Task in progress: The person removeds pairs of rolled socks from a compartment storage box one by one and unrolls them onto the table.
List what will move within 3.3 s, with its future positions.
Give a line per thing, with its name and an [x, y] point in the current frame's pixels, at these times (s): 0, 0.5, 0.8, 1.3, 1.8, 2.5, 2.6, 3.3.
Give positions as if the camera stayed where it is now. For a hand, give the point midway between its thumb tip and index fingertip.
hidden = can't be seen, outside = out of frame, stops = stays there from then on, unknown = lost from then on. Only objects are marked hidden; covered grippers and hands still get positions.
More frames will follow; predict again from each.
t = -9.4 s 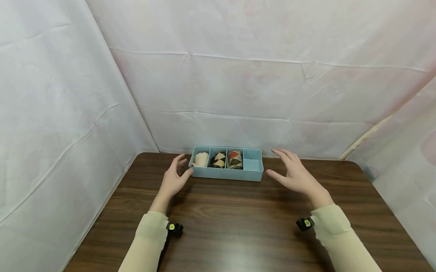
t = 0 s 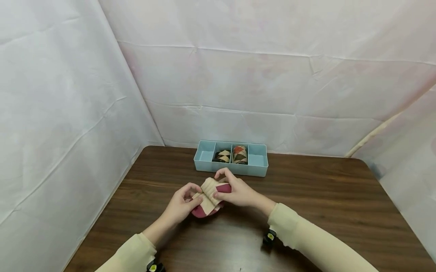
cream socks with purple stripes and maroon toes: [210, 196] [203, 209] [201, 210] [202, 215] stops
left hand: [201, 197] [195, 213] [193, 216] [194, 223] [195, 218] [193, 222] [192, 222] [188, 225]
right hand: [213, 188] [201, 205] [201, 211] [205, 203] [207, 201] [208, 200] [207, 203] [209, 191]

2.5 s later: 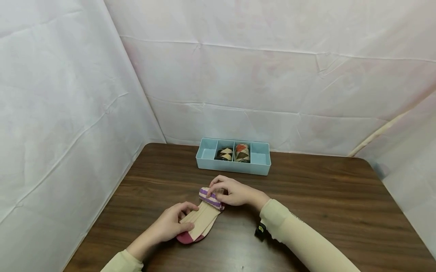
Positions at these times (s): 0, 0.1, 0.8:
right hand: [211, 199] [209, 201] [212, 189]

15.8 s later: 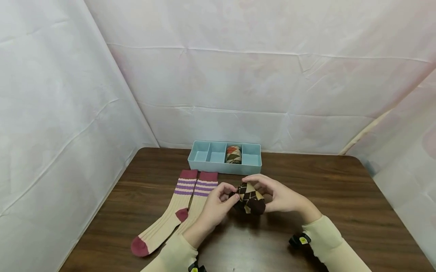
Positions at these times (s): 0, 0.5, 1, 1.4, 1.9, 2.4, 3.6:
brown and tan argyle socks: [251, 198] [247, 198] [249, 198] [250, 200] [252, 208] [251, 211] [252, 213]
left hand: [237, 195] [234, 194] [237, 198] [240, 203] [242, 212] [241, 214] [243, 218]
right hand: [249, 196] [250, 200] [247, 199] [251, 196] [255, 199] stops

